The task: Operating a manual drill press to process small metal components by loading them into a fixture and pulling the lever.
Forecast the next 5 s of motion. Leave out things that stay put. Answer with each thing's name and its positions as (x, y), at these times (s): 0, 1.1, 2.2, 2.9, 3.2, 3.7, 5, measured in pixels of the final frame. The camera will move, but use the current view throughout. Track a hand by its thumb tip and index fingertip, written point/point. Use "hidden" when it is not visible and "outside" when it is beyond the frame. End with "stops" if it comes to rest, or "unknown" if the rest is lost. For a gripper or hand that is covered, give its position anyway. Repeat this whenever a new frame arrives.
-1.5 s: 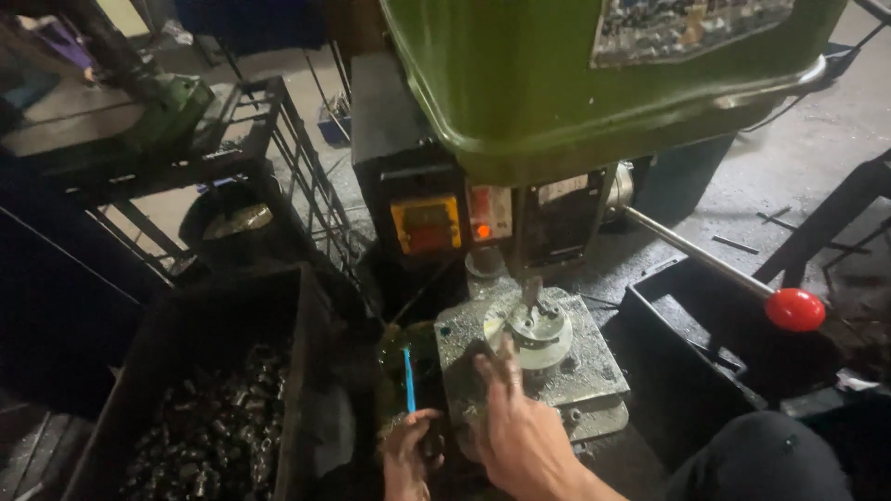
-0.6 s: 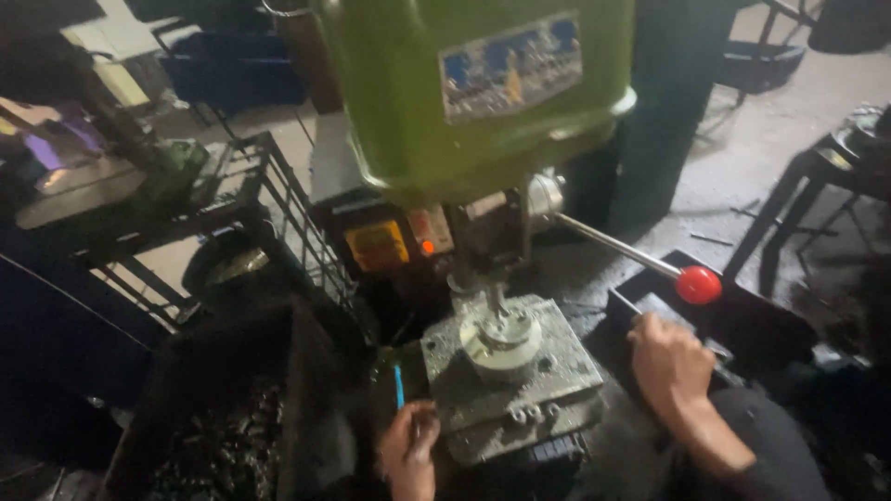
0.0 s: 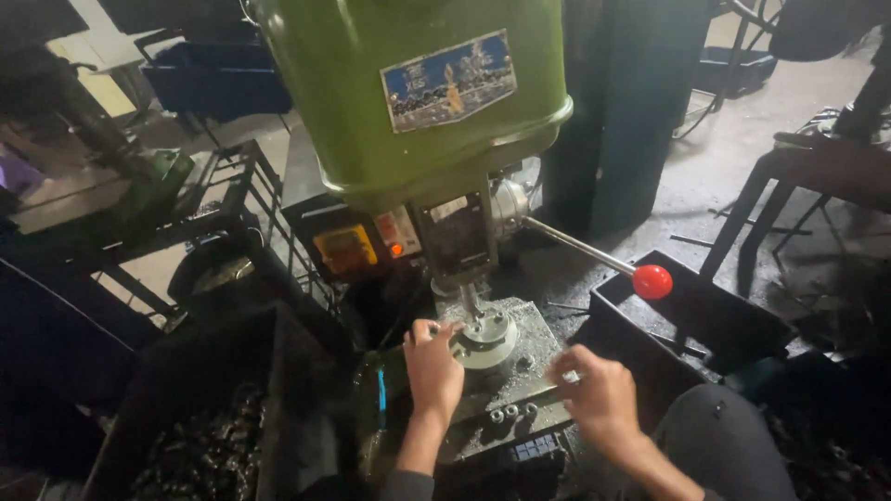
small dark metal part: (437, 330) hidden hidden (418, 395) (422, 397) (426, 399) (428, 402)
left hand: (435, 354)/(457, 327) (479, 334)/(471, 325) (670, 447)/(670, 406) (427, 393)/(424, 383) (429, 395)/(430, 388) (432, 395)/(436, 388) (434, 399)/(440, 394)
right hand: (562, 387)/(553, 372) (507, 379)/(518, 359) unknown

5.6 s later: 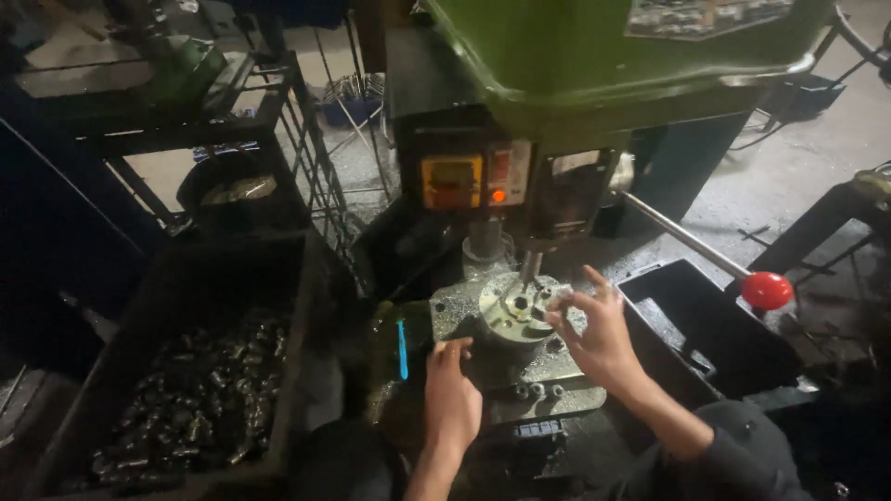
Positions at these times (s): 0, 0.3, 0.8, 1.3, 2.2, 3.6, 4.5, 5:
blue toothbrush: (402, 348) (402, 348) (402, 348) (402, 348) (402, 348) (408, 338) (412, 330) (410, 339)
small dark metal part: (464, 354) (492, 320) (515, 298) (521, 303) stops
left hand: (455, 383)/(471, 344) (498, 332)/(486, 280) (521, 308)/(518, 265) (521, 313)/(517, 263) (516, 293)/(520, 283) (413, 380)/(400, 348) (417, 379)/(404, 346) (417, 388)/(404, 352)
right hand: (549, 326)/(554, 325) (608, 391)/(607, 381) (619, 426)/(613, 403) (613, 422)/(608, 414) (584, 379)/(571, 369) (610, 440)/(604, 417) (611, 439)/(605, 423) (812, 196)/(793, 158)

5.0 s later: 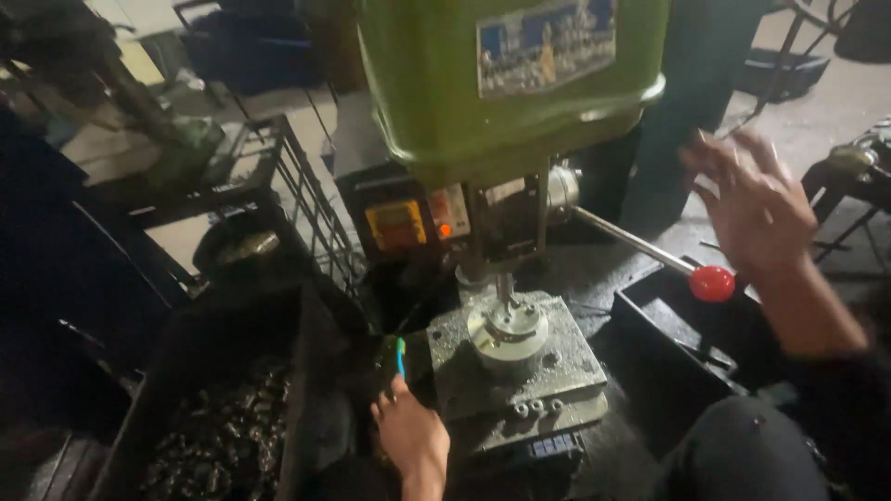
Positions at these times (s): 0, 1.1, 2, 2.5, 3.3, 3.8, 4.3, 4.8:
blue toothbrush: (400, 365) (500, 345) (387, 365) (399, 372) stops
drill press lever with red knob: (646, 248) (625, 216) (620, 263) (578, 255) stops
left hand: (415, 411)/(400, 378) (497, 384)/(495, 346) (403, 415)/(374, 371) (413, 403)/(379, 373) (415, 378)/(396, 368) (317, 402)/(299, 375) (231, 461)/(227, 465) (243, 465)/(243, 472)
right hand: (742, 182)/(720, 149) (718, 316)/(727, 217) (640, 373)/(661, 369) (579, 423)/(553, 420) (560, 411)/(534, 417) (562, 414)/(538, 419) (562, 419)/(548, 425) (569, 418)/(547, 425)

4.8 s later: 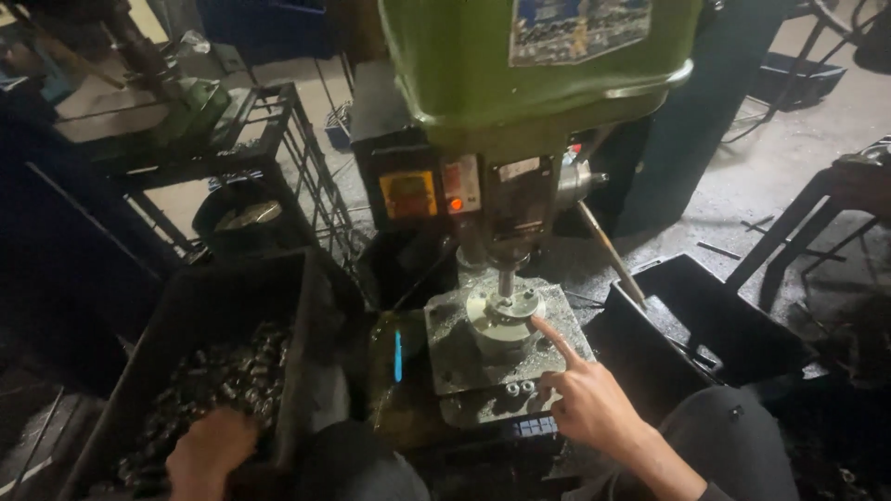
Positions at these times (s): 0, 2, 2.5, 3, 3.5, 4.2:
right hand: (565, 401)/(543, 407) (595, 451)/(578, 441) (576, 435)/(574, 432) (525, 329)/(514, 292) (534, 295)/(532, 263) (551, 312)/(560, 307)

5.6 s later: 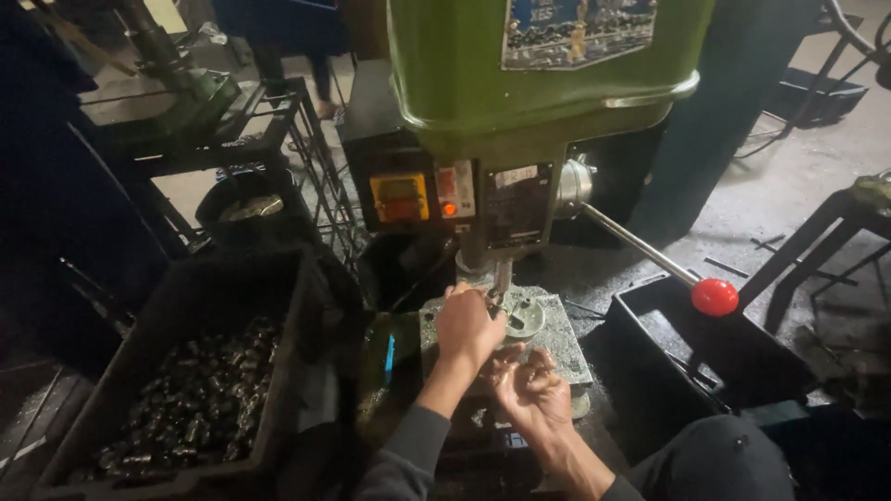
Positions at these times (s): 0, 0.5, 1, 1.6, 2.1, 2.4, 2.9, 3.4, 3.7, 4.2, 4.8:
small dark metal part: (494, 302) (519, 383) (608, 422) hidden hidden hidden hidden hidden hidden hidden hidden
left hand: (495, 317)/(490, 321) (539, 384)/(531, 376) (600, 426)/(607, 409) (462, 393)/(443, 359) (466, 397)/(455, 370) (469, 399)/(461, 376) (474, 399)/(468, 382) (475, 408)/(468, 392) (482, 408)/(471, 377) (447, 385)/(449, 352) (456, 391)/(441, 345)
right hand: (529, 389)/(553, 367) (625, 457)/(598, 438) unknown

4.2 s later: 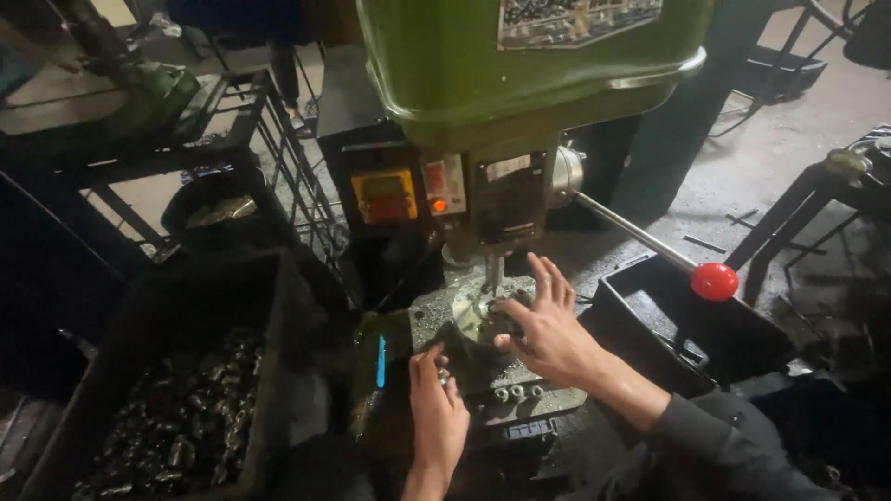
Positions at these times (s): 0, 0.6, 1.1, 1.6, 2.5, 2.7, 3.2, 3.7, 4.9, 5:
blue toothbrush: (381, 360) (381, 360) (381, 360) (381, 360) (381, 360) (381, 360) (381, 360) hidden (380, 342) (376, 343)
small dark metal part: (444, 374) (447, 380) (450, 373) (452, 374) (481, 303) (486, 301) stops
left hand: (445, 382)/(445, 348) (454, 387)/(436, 341) (459, 388)/(434, 338) (466, 382)/(434, 337) (486, 313)/(474, 266) (488, 308)/(487, 265) (492, 306)/(490, 268) (401, 327)/(396, 300) (378, 389)/(378, 358) (381, 394)/(370, 357)
right hand: (493, 341)/(495, 312) (490, 349)/(496, 303) (489, 312)/(496, 318) (524, 305)/(521, 297) (552, 293)/(558, 292) (571, 329)/(588, 315) (556, 350)/(552, 324) (534, 362)/(527, 323) (580, 441)/(576, 434) (583, 445)/(576, 434)

